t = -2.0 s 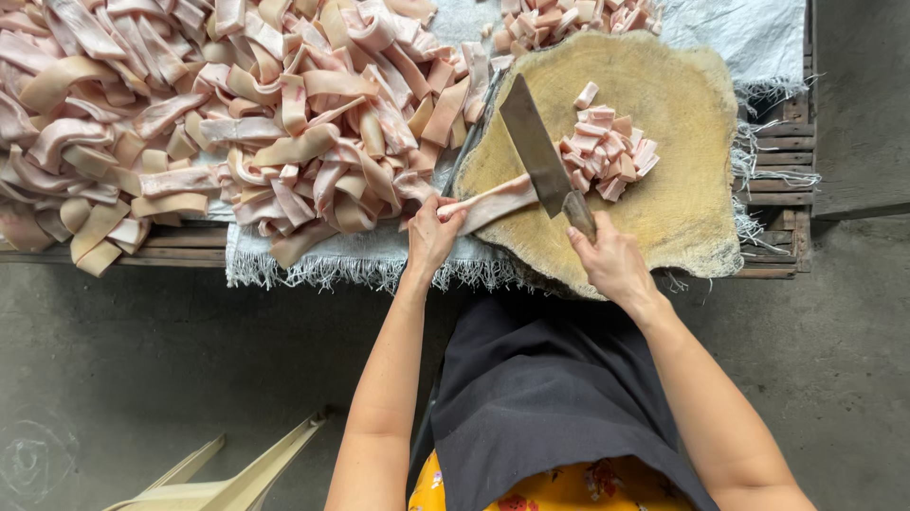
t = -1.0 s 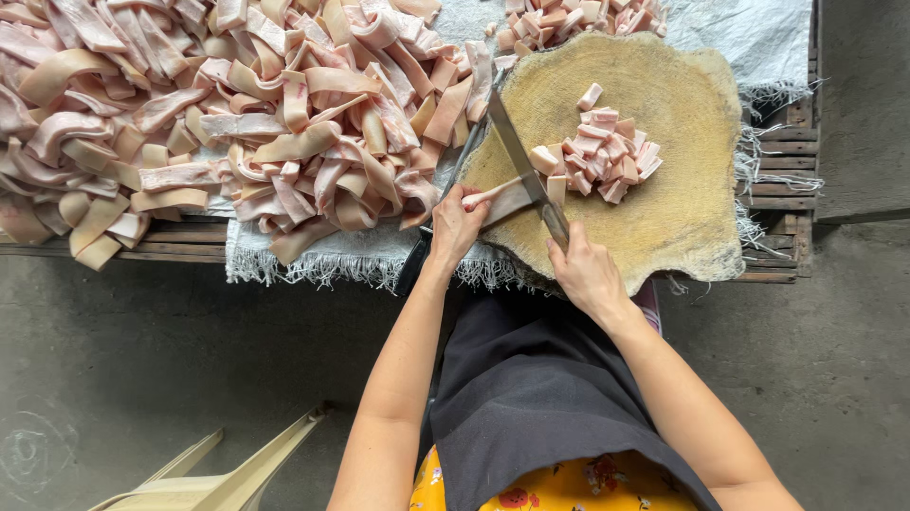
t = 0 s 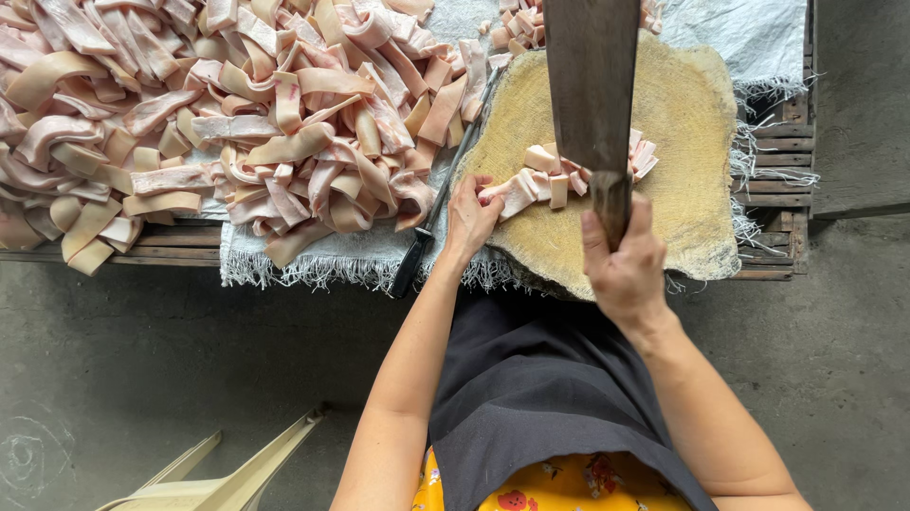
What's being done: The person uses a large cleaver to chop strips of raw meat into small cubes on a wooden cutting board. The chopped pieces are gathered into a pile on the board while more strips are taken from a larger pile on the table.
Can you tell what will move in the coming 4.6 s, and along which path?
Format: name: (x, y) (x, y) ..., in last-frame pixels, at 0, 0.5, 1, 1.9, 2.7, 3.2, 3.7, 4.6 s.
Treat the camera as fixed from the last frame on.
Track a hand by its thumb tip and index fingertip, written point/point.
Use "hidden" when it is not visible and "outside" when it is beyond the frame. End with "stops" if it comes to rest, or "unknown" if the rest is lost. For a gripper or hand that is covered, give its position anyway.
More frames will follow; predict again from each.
large steel cleaver: (596, 106) (548, 137) (505, 176) (531, 124) (530, 136) (682, 154) (716, 32) (618, 124)
small heap of chopped pork cubes: (614, 153) (614, 153) (614, 153) (614, 153) (614, 153) (608, 151) (634, 15) (580, 14)
left hand: (499, 196)/(487, 180) (498, 194)/(487, 186) (487, 196)/(476, 192) (487, 198)/(482, 187) (508, 207)/(503, 195) (610, 208)/(580, 150) (606, 51)/outside (454, 126)/(432, 98)
right hand: (587, 216)/(599, 217) (576, 238)/(587, 229) (537, 249)/(552, 245) (569, 237)/(583, 221) (553, 206)/(561, 205) (656, 237)/(672, 239) (669, 108)/(676, 116) (622, 215)/(635, 208)

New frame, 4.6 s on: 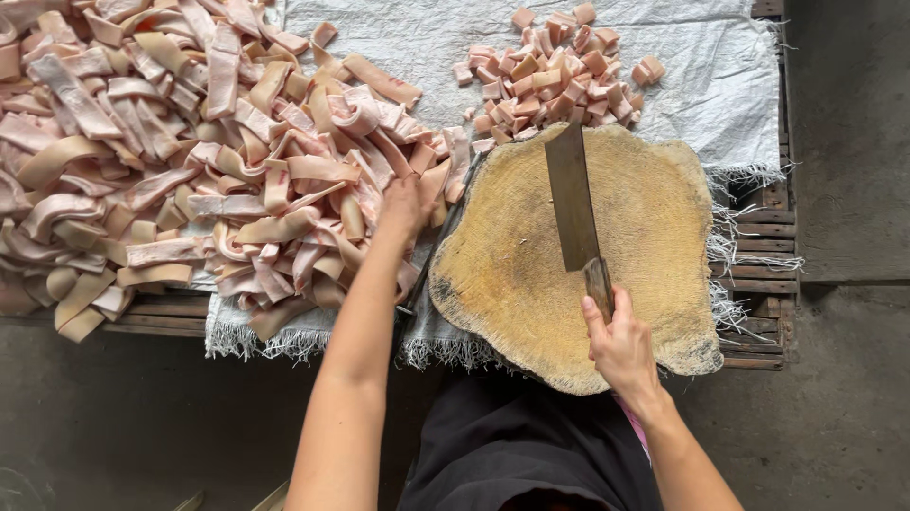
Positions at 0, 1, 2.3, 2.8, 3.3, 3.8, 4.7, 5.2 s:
large steel cleaver: (577, 213) (569, 236) (568, 228) (613, 245) (617, 241) (614, 246) (547, 242) (527, 238)
tan strip of raw pork skin: (432, 187) (485, 221) (509, 266) (523, 258) (543, 250) (526, 281) (496, 283) (501, 277)
pale strip of raw pork skin: hidden (432, 273) (427, 284) (450, 285) stops
left hand: (433, 203)/(411, 179) (427, 246)/(451, 219) (420, 293)/(412, 271) (510, 273)/(498, 235) (536, 254)/(523, 210) (492, 278)/(480, 262) (472, 280)/(462, 273) (481, 276)/(471, 271)
right hand: (585, 301)/(601, 290) (578, 317)/(603, 293) (577, 320)/(587, 316) (614, 320)/(636, 316) (615, 320)/(640, 311) (613, 324)/(636, 319) (572, 317)/(587, 315) (554, 310)/(573, 302)

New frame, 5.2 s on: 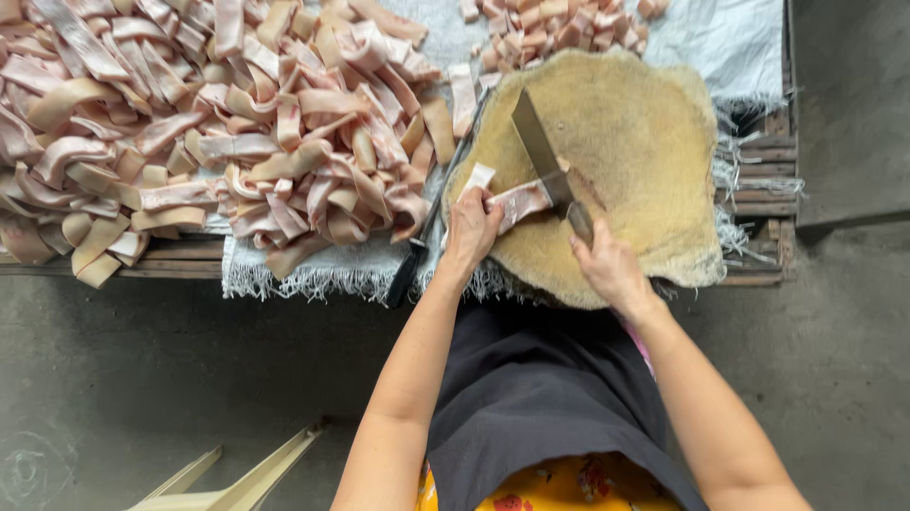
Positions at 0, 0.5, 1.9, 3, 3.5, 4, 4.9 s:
large steel cleaver: (546, 162) (546, 157) (544, 169) (550, 159) (563, 122) (585, 155) (561, 164)
tan strip of raw pork skin: (519, 202) (522, 199) (524, 202) (539, 193) (540, 196) (535, 199) hidden
pale strip of raw pork skin: (468, 199) (468, 199) (468, 199) (468, 199) (468, 199) (468, 199) (484, 213)
left hand: (498, 204)/(487, 201) (506, 202)/(494, 197) (513, 194)/(504, 186) (532, 191)/(527, 183) (519, 188)/(511, 171) (532, 194)/(529, 183) (492, 229)/(480, 224)
right hand: (571, 233)/(589, 227) (567, 232)/(585, 223) (571, 247)/(586, 246) (573, 238)/(590, 235) (568, 228)/(585, 225) (610, 211)/(600, 219) (583, 235)/(597, 234)

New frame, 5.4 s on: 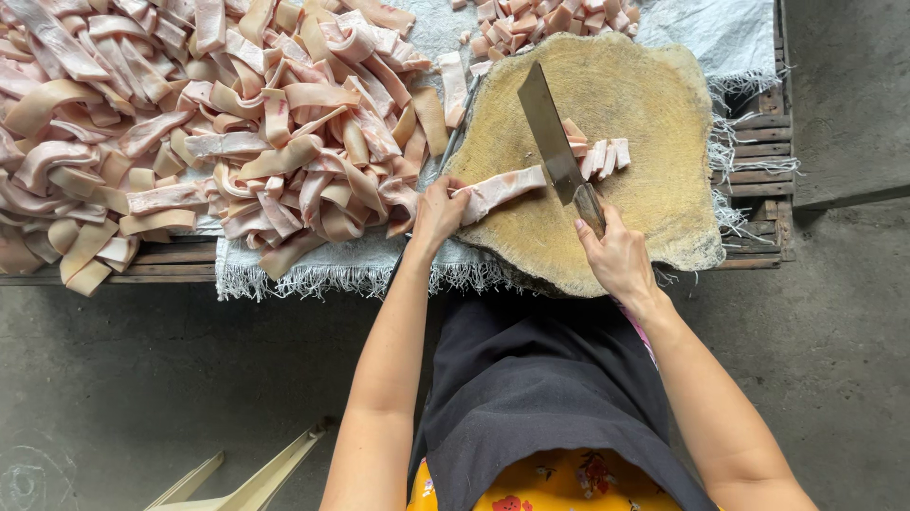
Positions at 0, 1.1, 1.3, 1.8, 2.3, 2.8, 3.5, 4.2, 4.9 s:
large steel cleaver: (556, 145) (517, 148) (533, 111) (524, 151) (503, 158) (532, 141) (524, 150) (539, 152) (550, 143)
red-streaked strip of raw pork skin: (429, 121) (429, 121) (429, 121) (429, 121) (429, 121) (429, 121) (429, 121) (430, 120) (422, 91)
left hand: (467, 189)/(463, 185) (475, 191)/(467, 189) (477, 189)/(470, 186) (486, 188)/(478, 185) (485, 185)/(477, 184) (501, 202)/(490, 173) (505, 194)/(491, 177) (437, 142)/(423, 138) (429, 110)/(425, 110)
right hand: (578, 218)/(593, 204) (547, 225)/(562, 221) (565, 211)/(578, 202) (558, 227)/(571, 218) (536, 237)/(552, 227) (557, 223)/(569, 218) (558, 221)/(564, 227) (562, 226)/(577, 223) (565, 219)/(588, 216)

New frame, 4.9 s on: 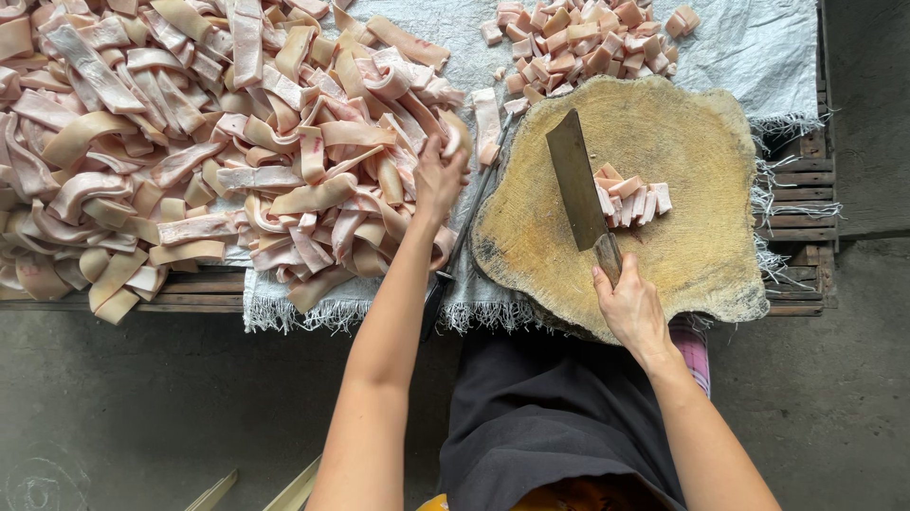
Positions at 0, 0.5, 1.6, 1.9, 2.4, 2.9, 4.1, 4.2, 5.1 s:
large steel cleaver: (582, 192) (585, 193) (583, 191) (585, 190) (585, 186) (595, 193) (596, 165) (621, 173) (571, 191)
red-streaked strip of raw pork skin: (454, 138) (480, 157) (481, 176) (483, 182) (472, 182) (478, 169) (553, 181) (553, 181) (515, 229)
left hand: (459, 153)/(455, 152) (452, 142)/(463, 112) (488, 147)/(479, 132) (490, 145)/(489, 135) (456, 217)/(445, 203) (468, 168)/(481, 170) (502, 229)/(489, 224) (498, 224)/(483, 217) (480, 237)/(471, 230)
right hand: (595, 270)/(618, 265) (594, 269)/(621, 264) (591, 270)/(616, 262) (594, 270)/(617, 265) (593, 266)/(617, 261) (602, 270)/(616, 270) (601, 257)/(610, 257) (624, 268)/(635, 266) (591, 286)/(604, 274)

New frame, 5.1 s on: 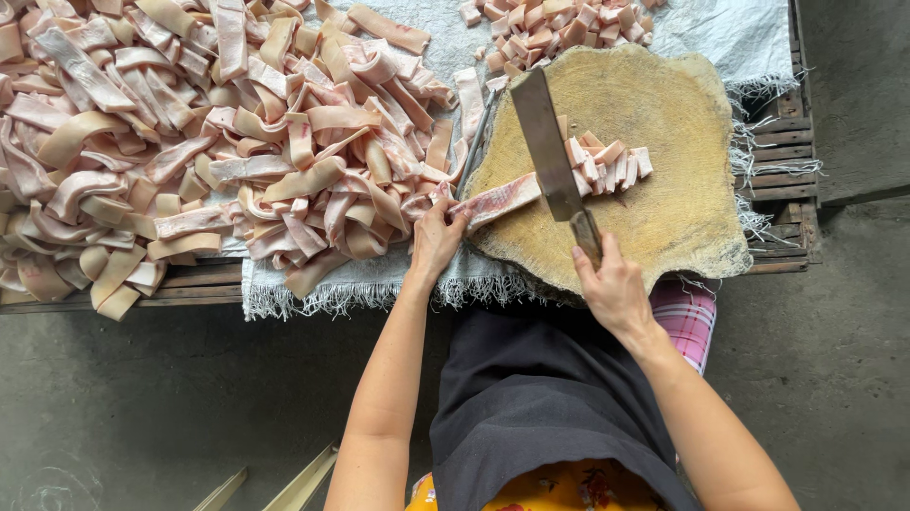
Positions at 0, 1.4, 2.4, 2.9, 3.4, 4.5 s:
large steel cleaver: (552, 159) (531, 170) (616, 91) (577, 95) (541, 184) (551, 119)
left hand: (467, 212)/(458, 207) (481, 203)/(474, 198) (500, 196)/(493, 191) (502, 196)/(496, 189) (494, 196)/(489, 191) (451, 194)/(447, 182)
right hand: (575, 252)/(589, 241) (557, 239)/(573, 231) (588, 218)/(604, 214) (596, 223)/(613, 216) (575, 255)/(589, 247) (567, 224)/(580, 220)

